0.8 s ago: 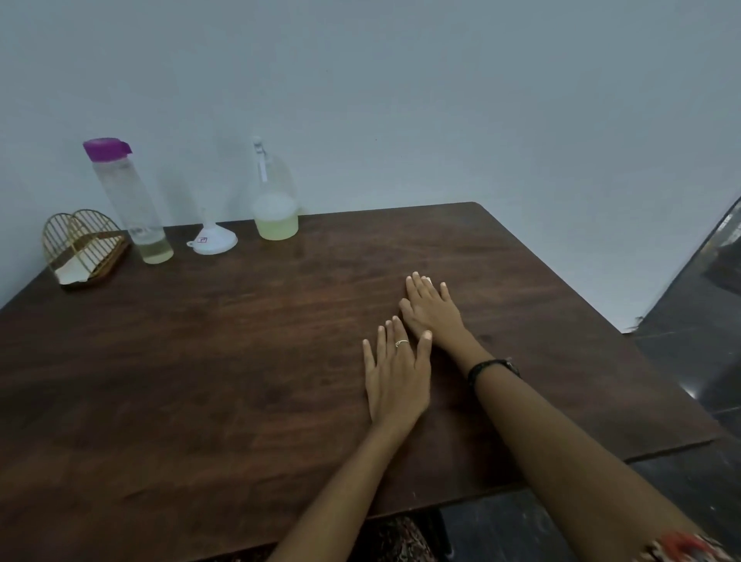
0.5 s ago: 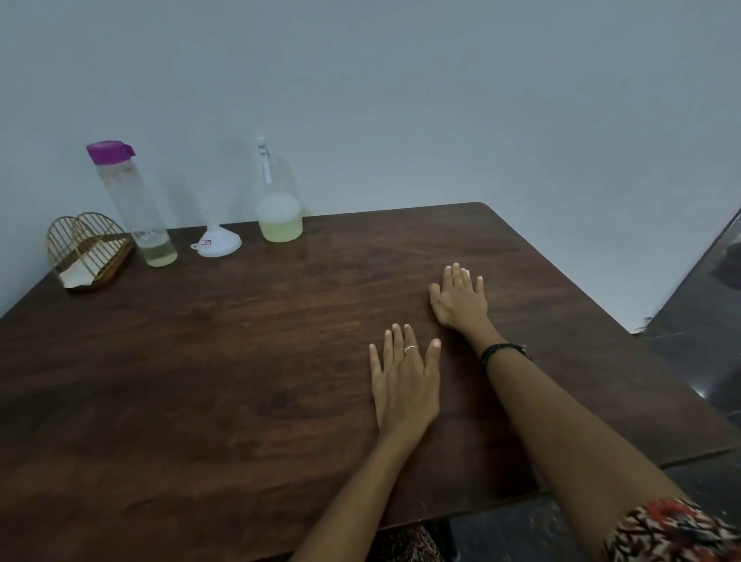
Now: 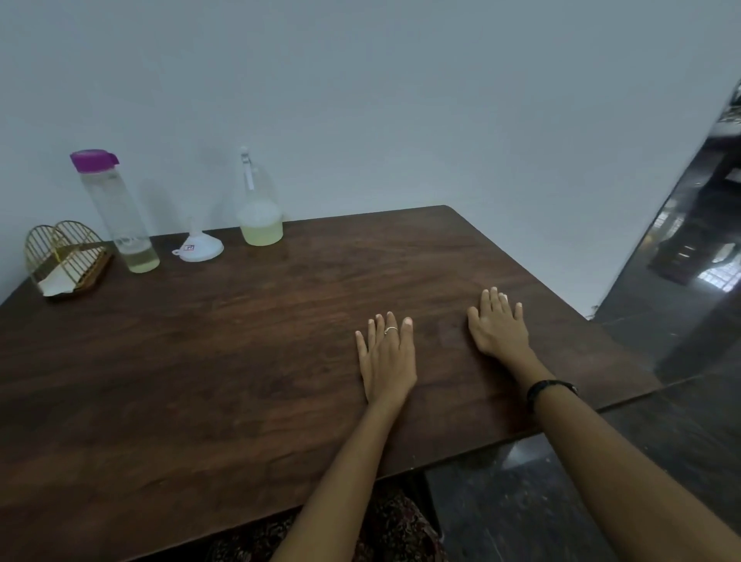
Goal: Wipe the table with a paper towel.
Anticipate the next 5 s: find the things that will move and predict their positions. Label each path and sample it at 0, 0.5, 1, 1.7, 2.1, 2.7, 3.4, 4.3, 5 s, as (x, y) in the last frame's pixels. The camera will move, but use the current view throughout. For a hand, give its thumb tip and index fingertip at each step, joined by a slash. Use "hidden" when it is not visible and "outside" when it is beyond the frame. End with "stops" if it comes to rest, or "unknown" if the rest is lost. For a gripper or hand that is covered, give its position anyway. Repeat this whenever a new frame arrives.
folded white paper towel: (504, 299) (419, 327) (494, 366) (457, 278) (493, 263) (579, 322) (519, 338) (626, 373) (393, 342)
left hand: (402, 333)/(397, 311) (387, 301)/(382, 308) (402, 331)/(397, 318) (447, 319)/(428, 292) (444, 312)/(430, 286) (448, 319)/(435, 295) (470, 374)/(467, 354) (482, 390)/(472, 355) (380, 377)/(374, 346)
right hand: (473, 308)/(486, 291) (390, 350)/(401, 320) (465, 398)/(466, 349) (436, 291)/(442, 272) (461, 263)/(483, 255) (525, 313)/(566, 309) (482, 353)/(501, 325) (558, 367)/(605, 358) (369, 376)/(370, 338)

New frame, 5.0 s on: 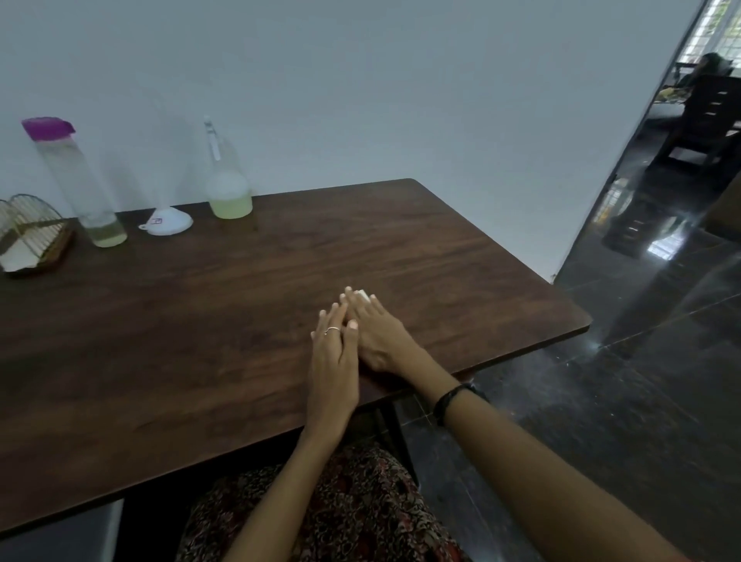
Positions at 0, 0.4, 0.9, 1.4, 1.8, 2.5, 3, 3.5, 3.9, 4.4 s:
folded white paper towel: (362, 297) (253, 352) (230, 424) (312, 413) (326, 323) (350, 242) (460, 238) (611, 224) (647, 220) (537, 243)
left hand: (350, 321)/(344, 297) (242, 361)/(242, 331) (194, 387)/(201, 351) (211, 369)/(248, 351) (289, 296)/(306, 289) (321, 231)/(328, 232) (429, 232)/(439, 235) (571, 230)/(568, 247) (603, 227)/(611, 221) (524, 245)/(525, 247)
right hand: (341, 327)/(342, 295) (240, 402)/(228, 361) (271, 456)/(204, 432) (289, 403)/(254, 376) (322, 293)/(307, 279) (351, 217)/(352, 221) (461, 217)/(456, 215) (610, 201)/(604, 205) (647, 206)/(648, 200) (541, 233)/(536, 232)

